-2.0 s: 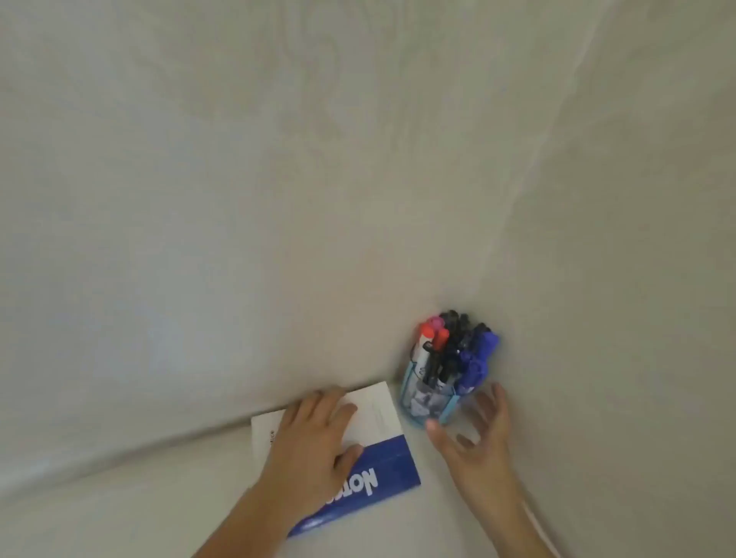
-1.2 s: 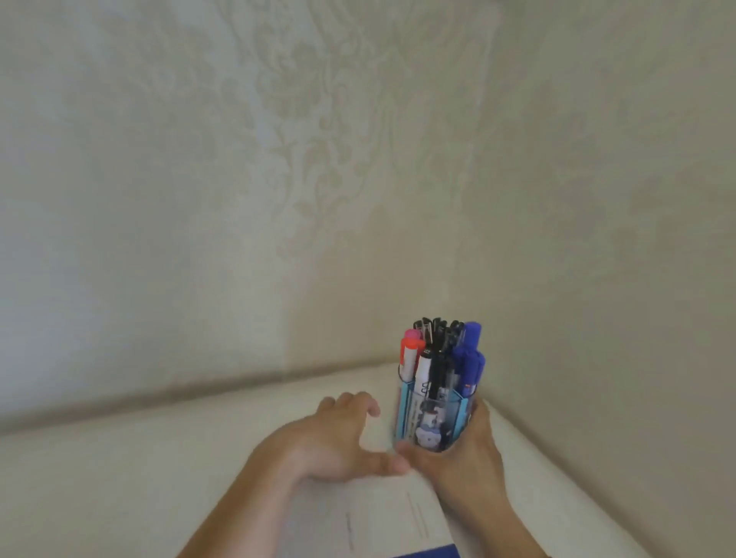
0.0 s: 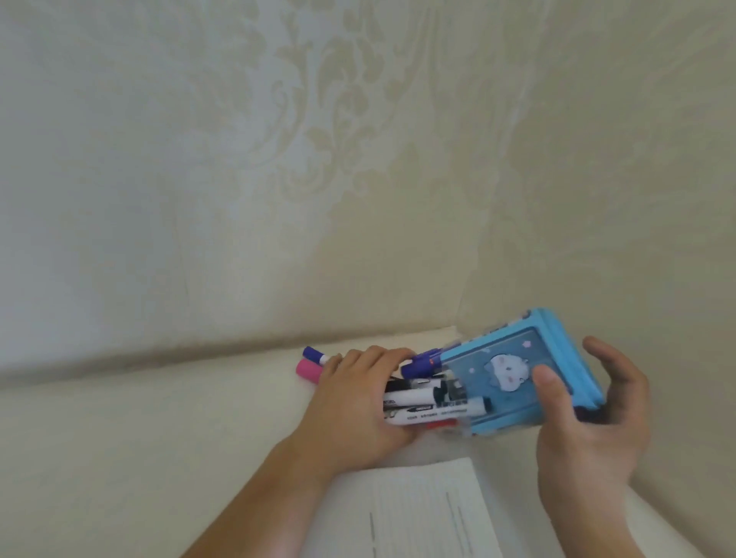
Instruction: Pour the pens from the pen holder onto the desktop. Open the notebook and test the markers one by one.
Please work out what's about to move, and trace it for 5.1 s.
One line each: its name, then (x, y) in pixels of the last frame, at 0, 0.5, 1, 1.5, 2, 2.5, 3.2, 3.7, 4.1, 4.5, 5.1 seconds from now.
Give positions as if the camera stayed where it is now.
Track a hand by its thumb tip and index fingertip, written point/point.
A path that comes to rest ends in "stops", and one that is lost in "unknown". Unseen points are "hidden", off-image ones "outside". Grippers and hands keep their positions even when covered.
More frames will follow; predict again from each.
blue and white notebook: (403, 514) (403, 514) (403, 514) (403, 514) (403, 514) (403, 514) (403, 514) (403, 514) (403, 514) outside outside
blue pen holder: (520, 374) (525, 368) (549, 362) (530, 361) (461, 364) (544, 347) (471, 327) (475, 333) stops
bunch of pens and markers: (391, 391) (386, 394) (374, 405) (356, 390) (356, 390) (356, 390) (356, 390) (347, 384) (348, 375) (362, 389) (379, 391)
white marker with black ends: (437, 412) (461, 449) (461, 449) (461, 449) (461, 449) (461, 449) (461, 449) (461, 449) (461, 449) (461, 449) (438, 420)
white marker with blue cap: (431, 362) (425, 356) (415, 379) (329, 383) (329, 383) (329, 383) (329, 383) (371, 388) (355, 363) (323, 373) (350, 369)
left hand: (429, 425)/(416, 358) (433, 401)/(416, 325) (379, 387)/(395, 349) (475, 446)/(447, 323) (480, 422)/(421, 301) (478, 440)/(451, 345) (445, 449)/(431, 379) (436, 439)/(417, 372) (391, 378)/(382, 350) (425, 457)/(444, 395) (417, 412)/(417, 391)
right hand: (544, 369)/(591, 341) (544, 366)/(576, 344) (587, 368)/(615, 342) (603, 351)/(558, 332) (502, 393)/(550, 308) (505, 374)/(605, 323) (446, 334)/(499, 309) (431, 433)/(447, 395) (405, 393)/(421, 371) outside/(419, 482) (499, 534)/outside

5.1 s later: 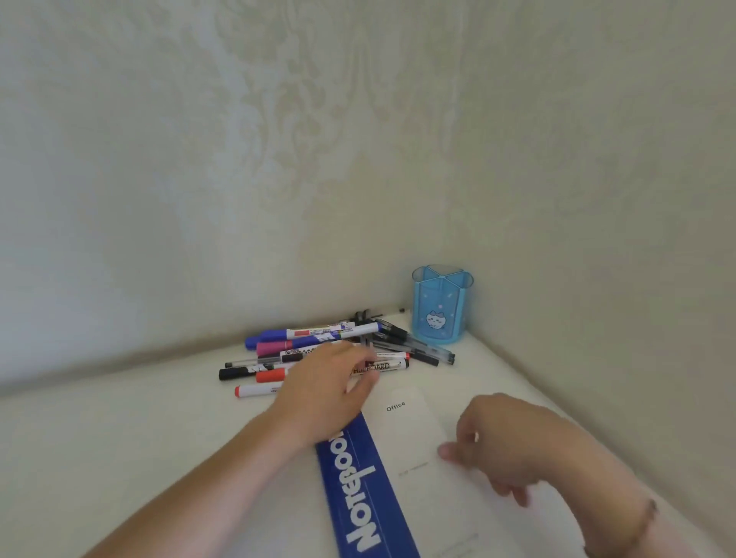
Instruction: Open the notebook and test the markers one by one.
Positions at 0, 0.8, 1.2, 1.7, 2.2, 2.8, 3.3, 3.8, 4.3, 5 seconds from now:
blue and white notebook: (408, 483) (339, 504) (329, 511) (321, 495) (317, 465) (307, 482) (307, 482) (307, 482) (313, 477) (326, 468)
white marker with black ends: (385, 365) (357, 369) (357, 369) (357, 369) (357, 369) (385, 362) (392, 390) (387, 395) (387, 413) (374, 394)
left hand: (377, 364)/(380, 351) (247, 328)/(287, 387) (268, 403)/(322, 401) (323, 452)/(316, 441) (346, 384)/(328, 391) (357, 380)/(349, 349) (374, 393)/(370, 398) (380, 408)/(386, 402) (329, 350)/(348, 343) (355, 402)/(367, 383)
right hand: (436, 443)/(474, 466) (399, 463)/(379, 404) (389, 445)/(379, 389) (389, 443)/(379, 390) (393, 380)/(390, 343) (428, 354)/(420, 347) (368, 381)/(385, 389) (371, 388)/(392, 399) (382, 505)/(378, 403) (370, 405)/(369, 397)

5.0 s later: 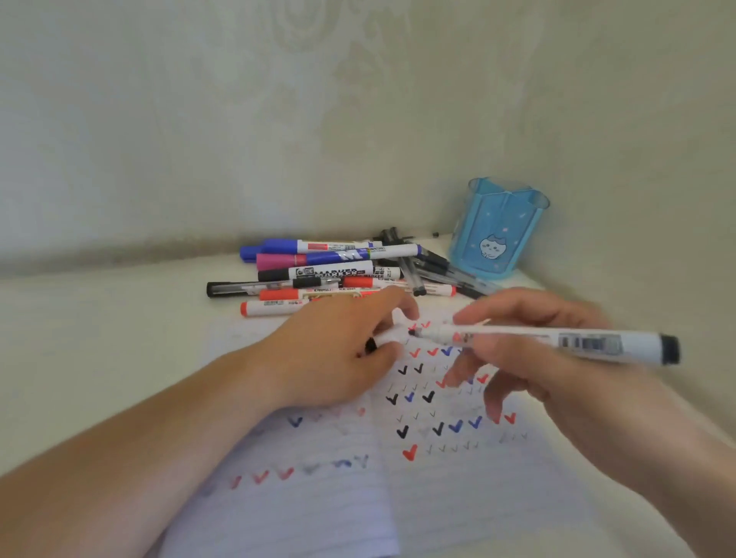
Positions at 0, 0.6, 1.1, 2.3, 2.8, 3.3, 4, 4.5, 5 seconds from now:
white marker with black ends: (541, 342) (508, 412) (539, 357) (526, 333) (487, 321) (576, 327) (601, 353) stops
white marker with blue cap: (359, 254) (359, 254) (359, 254) (359, 254) (359, 254) (359, 254) (376, 233) (525, 312) (542, 339)
left hand: (403, 341)/(423, 318) (417, 354)/(428, 337) (423, 337)/(431, 315) (446, 310)/(459, 324) (422, 316)/(433, 306) (335, 282)/(338, 265) (354, 294)/(358, 244) (438, 343)/(437, 342) (463, 374)/(444, 364)
right hand: (474, 354)/(460, 339) (425, 424)/(472, 443) (476, 341)/(504, 357) (492, 321)/(466, 321) (503, 326)/(501, 310) (562, 340)/(582, 341) (390, 244)/(390, 235) (424, 337)/(453, 336) (436, 353)/(472, 358)

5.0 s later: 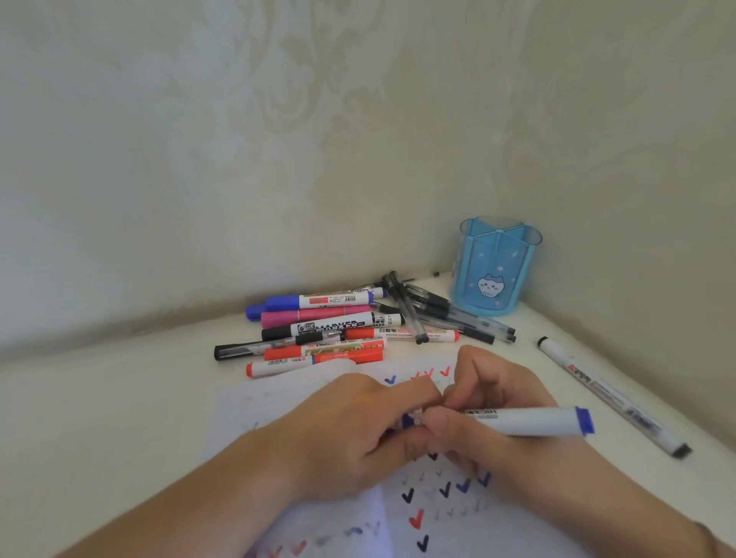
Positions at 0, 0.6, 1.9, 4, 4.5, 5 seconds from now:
white marker with blue cap: (500, 421) (553, 461) (552, 411) hidden hidden hidden
left hand: (458, 433)/(440, 422) (413, 400)/(426, 370) (418, 394)/(425, 371) unknown
right hand: (427, 415)/(464, 417) (437, 471)/(479, 497) (520, 412)/(505, 398) unknown

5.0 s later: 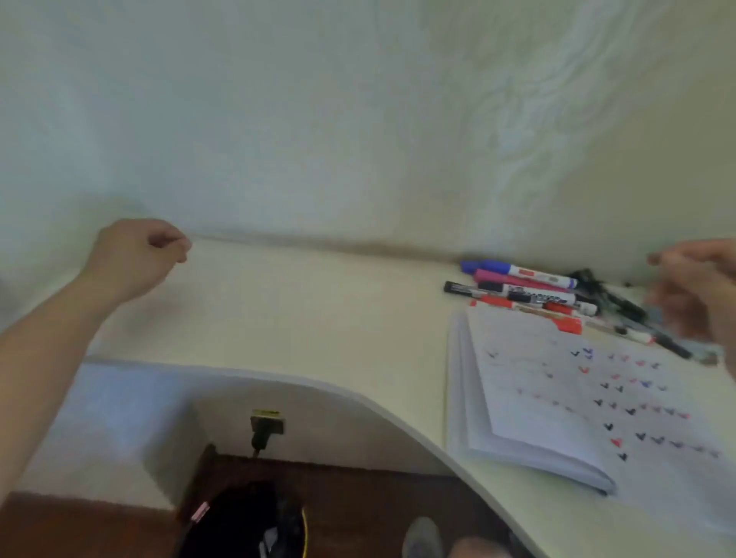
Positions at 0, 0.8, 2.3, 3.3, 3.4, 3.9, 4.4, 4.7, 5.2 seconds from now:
slim white marker with red cap: (636, 322) (636, 322) (715, 348) outside outside outside outside outside outside
left hand: (188, 244)/(192, 252) (596, 324)/(589, 312) (678, 340)/(659, 355) (634, 364)/(640, 368) (644, 370)/(655, 365) (632, 374)/(654, 363) (670, 367)/(671, 352) (680, 374)/(676, 367) (690, 377)/(686, 394)
right hand: (662, 250)/(652, 271) (676, 343)/(679, 334) (665, 313)/(676, 336) (659, 420)/(706, 448) (674, 415)/(721, 451) (647, 426)/(700, 453) outside outside outside

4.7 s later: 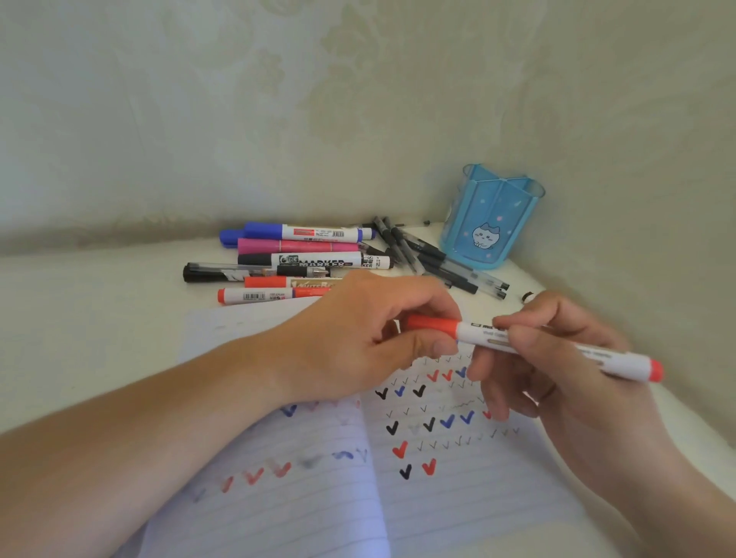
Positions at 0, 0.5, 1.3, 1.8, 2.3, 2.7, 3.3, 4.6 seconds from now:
slim white marker with red cap: (535, 346) (570, 366) (575, 310) (586, 312) (652, 336) stops
white marker with long red cap: (276, 295) (276, 295) (276, 295) (276, 295) (368, 269) (554, 276) (551, 367) (597, 323)
left hand: (457, 337)/(455, 324) (465, 340)/(467, 359) (365, 283)/(359, 256) (347, 284)/(350, 273) (365, 268)/(363, 263) (462, 317)/(461, 291) (470, 361)/(449, 362) (483, 340)/(469, 338)
right hand: (530, 340)/(512, 343) (534, 346)/(535, 371) (584, 332)/(573, 322) (598, 344)/(589, 324) (548, 298)/(552, 288) (522, 325)/(526, 296) unknown

